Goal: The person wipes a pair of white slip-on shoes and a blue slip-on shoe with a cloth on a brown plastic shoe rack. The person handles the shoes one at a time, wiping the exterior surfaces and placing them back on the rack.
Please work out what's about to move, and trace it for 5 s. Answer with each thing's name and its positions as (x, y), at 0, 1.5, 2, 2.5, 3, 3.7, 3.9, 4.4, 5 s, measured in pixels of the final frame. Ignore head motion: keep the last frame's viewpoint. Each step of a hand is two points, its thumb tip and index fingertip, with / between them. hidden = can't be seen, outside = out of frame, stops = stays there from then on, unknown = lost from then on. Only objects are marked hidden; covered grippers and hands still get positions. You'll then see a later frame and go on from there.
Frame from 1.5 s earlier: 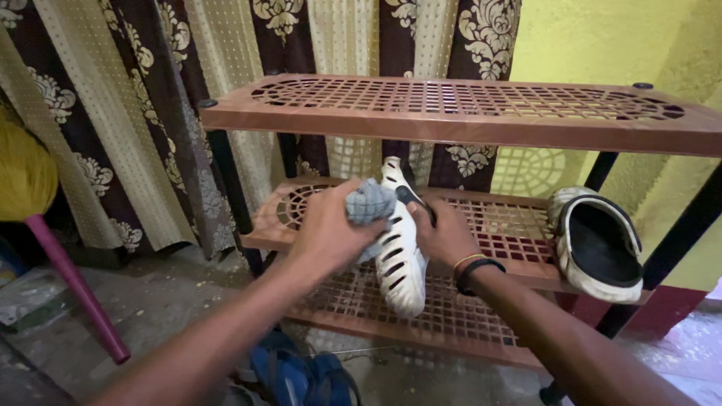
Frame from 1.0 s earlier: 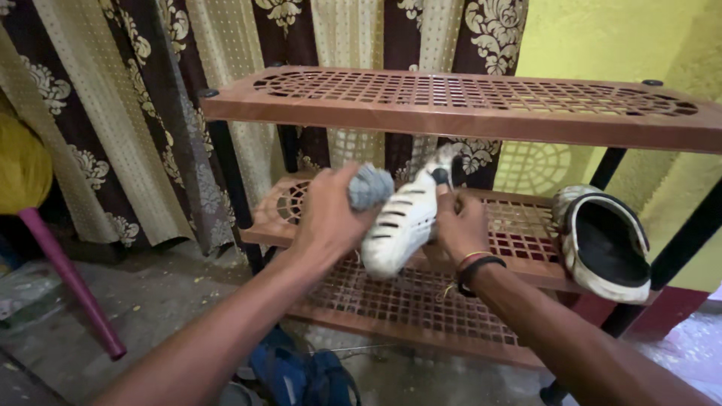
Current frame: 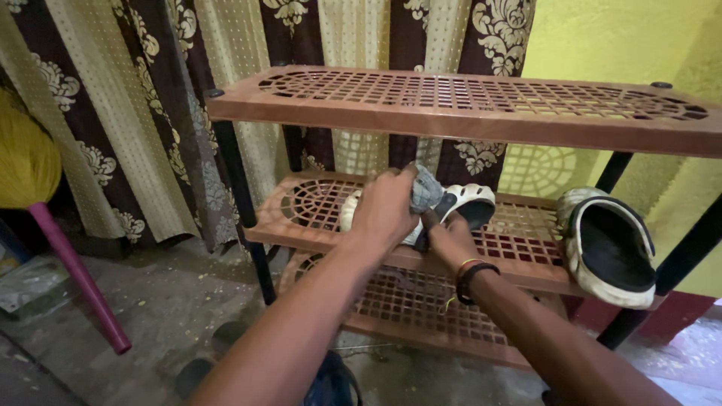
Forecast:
white clog with black strap: (422, 219) (419, 218) (420, 214) (418, 209) (419, 210) (416, 211) (415, 212) (412, 212) (405, 214)
left hand: (411, 213)/(412, 175) (410, 221)/(413, 177) (421, 211)/(416, 169) (422, 213)/(427, 174) (415, 201)/(421, 164) (420, 208)/(430, 168) (417, 214)/(426, 173) (415, 211)/(427, 170) (408, 216)/(423, 179)
right hand: (426, 212)/(425, 217) (429, 217)/(422, 210) (428, 219)/(421, 219) (427, 225)/(441, 239) (424, 230)/(428, 237) (426, 225)/(432, 236) (422, 231)/(431, 235) (388, 339)/(385, 314) (405, 372)/(405, 352)

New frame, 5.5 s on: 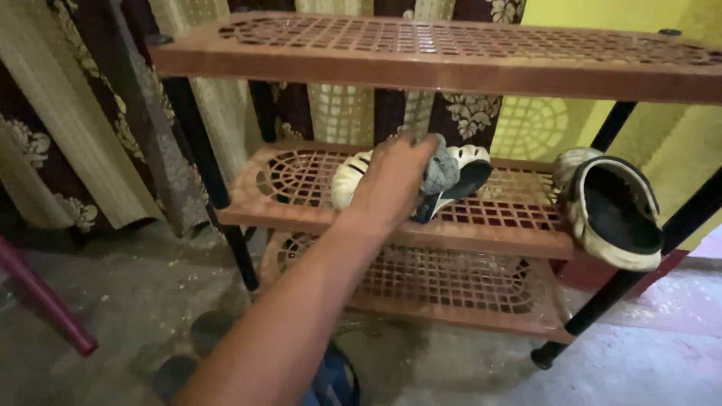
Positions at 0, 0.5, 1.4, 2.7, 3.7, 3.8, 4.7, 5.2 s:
grey checked cloth: (440, 167) (430, 156) (397, 128) (418, 126) (422, 140) (421, 135) (423, 143) (423, 145)
left hand: (411, 190)/(438, 141) (416, 186)/(429, 131) (405, 146)/(386, 107) (433, 151)/(400, 106) (431, 169)/(401, 124) (435, 160)/(398, 124) (431, 171)/(397, 138) (431, 178)/(393, 139)
right hand: (469, 329)/(470, 312) (446, 161)/(444, 183) (437, 164)/(429, 185) (439, 169)/(435, 197) (438, 171)/(431, 203) stops

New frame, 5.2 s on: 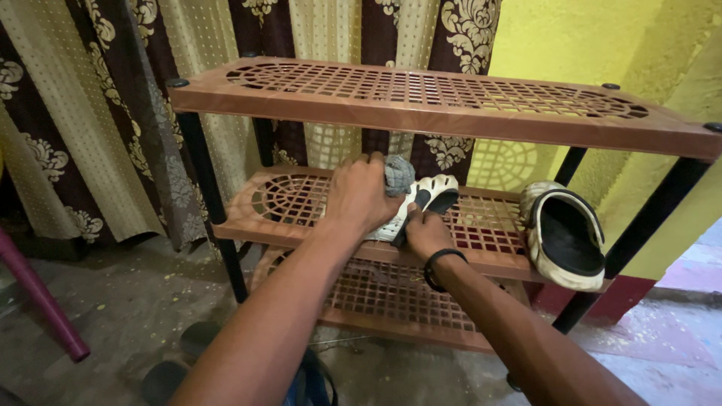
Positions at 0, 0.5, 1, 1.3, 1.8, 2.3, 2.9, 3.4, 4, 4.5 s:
white clog with black strap: (395, 211) (395, 211) (395, 211) (395, 210) (395, 210) (395, 211) (396, 211) (390, 211) (406, 232) (406, 236)
grey checked cloth: (398, 175) (398, 175) (398, 176) (399, 175) (399, 175) (401, 176) (400, 178) (360, 173) (401, 182) (362, 204)
left hand: (404, 203)/(373, 169) (406, 201)/(377, 165) (404, 203)/(374, 169) (408, 202)/(377, 165) (405, 204)/(376, 166) (409, 203)/(377, 164) (404, 204)/(377, 164) (369, 171)/(346, 174) (417, 191)/(401, 180) (382, 201)/(359, 197)
right hand: (412, 201)/(408, 227) (412, 203)/(409, 231) (412, 202)/(410, 226) (413, 201)/(410, 226) (413, 204)/(411, 234) (414, 203)/(410, 230) (415, 203)/(410, 229) (415, 201)/(412, 220) (435, 195)/(411, 196) (433, 204)/(412, 214)

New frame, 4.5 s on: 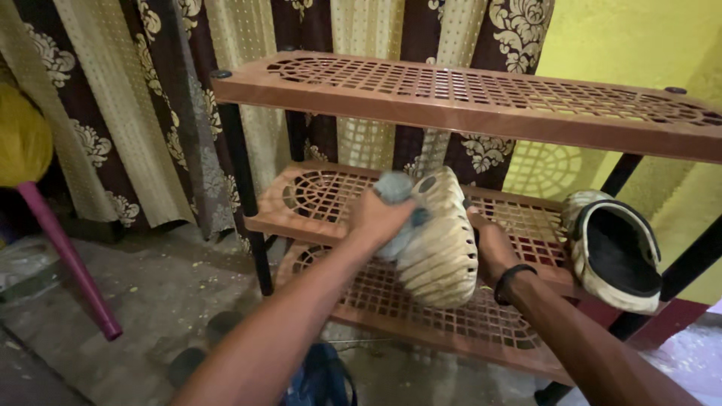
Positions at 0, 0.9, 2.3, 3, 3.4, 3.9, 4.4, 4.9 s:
grey checked cloth: (396, 203) (397, 169) (398, 191) (377, 213) (445, 175) (402, 203) (393, 202) (393, 203)
left hand: (418, 202)/(392, 196) (411, 170)/(392, 159) (398, 215)/(388, 194) (385, 232)/(371, 193) (452, 194)/(438, 157) (418, 221)/(402, 194) (408, 214)/(387, 191) (406, 214)/(382, 187)

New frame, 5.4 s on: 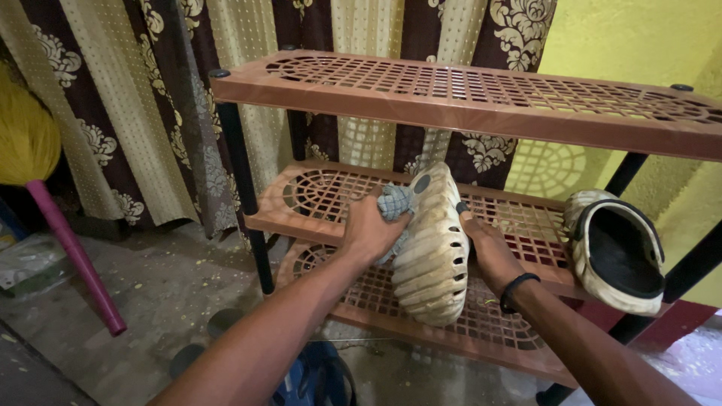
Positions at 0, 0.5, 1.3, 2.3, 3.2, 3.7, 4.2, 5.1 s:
white clog with black strap: (433, 246) (430, 236) (435, 191) (451, 217) (458, 217) (454, 221) stops
grey checked cloth: (395, 204) (458, 169) (388, 142) (431, 160) (467, 180) (476, 192) (446, 177) (447, 182)
left hand: (405, 217)/(388, 197) (469, 195)/(457, 151) (400, 163)/(377, 136) (433, 178)/(431, 152) (472, 202)/(462, 165) (478, 215)/(464, 179) (445, 205)/(430, 158) (445, 211)/(431, 163)
right hand: (466, 213)/(449, 221) (467, 202)/(452, 207) (456, 171)/(460, 182) (438, 200)/(442, 219) (456, 218)/(456, 224) (497, 204)/(469, 215) (483, 204)/(460, 217) (482, 206)/(465, 220)

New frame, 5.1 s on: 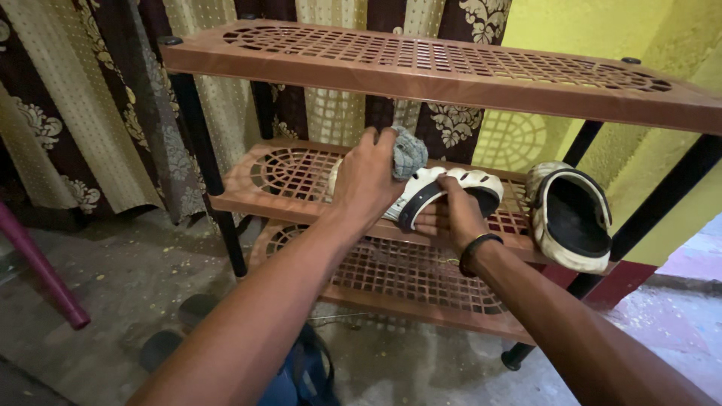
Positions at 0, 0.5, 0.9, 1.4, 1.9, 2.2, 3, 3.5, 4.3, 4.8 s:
white clog with black strap: (413, 194) (413, 194) (414, 193) (414, 196) (417, 194) (418, 195) (397, 175) (379, 190) (396, 168) (399, 169)
grey checked cloth: (408, 153) (407, 156) (411, 155) (410, 157) (411, 155) (411, 156) (389, 139) (366, 144) (369, 130) (396, 134)
left hand: (407, 182)/(392, 134) (404, 188)/(392, 137) (405, 184)/(397, 138) (404, 179)/(399, 134) (407, 179)/(397, 134) (410, 183)/(394, 140) (386, 167)/(368, 120) (363, 168)/(342, 133) (372, 149)/(352, 119) (405, 155)/(389, 130)
right hand: (443, 178)/(428, 192) (429, 181)/(419, 202) (431, 181)/(416, 197) (428, 184)/(416, 201) (424, 181)/(414, 196) (427, 182)/(422, 195) (413, 163)/(406, 168) (393, 178)/(393, 195) (402, 148)/(396, 168) (404, 159)/(393, 159)

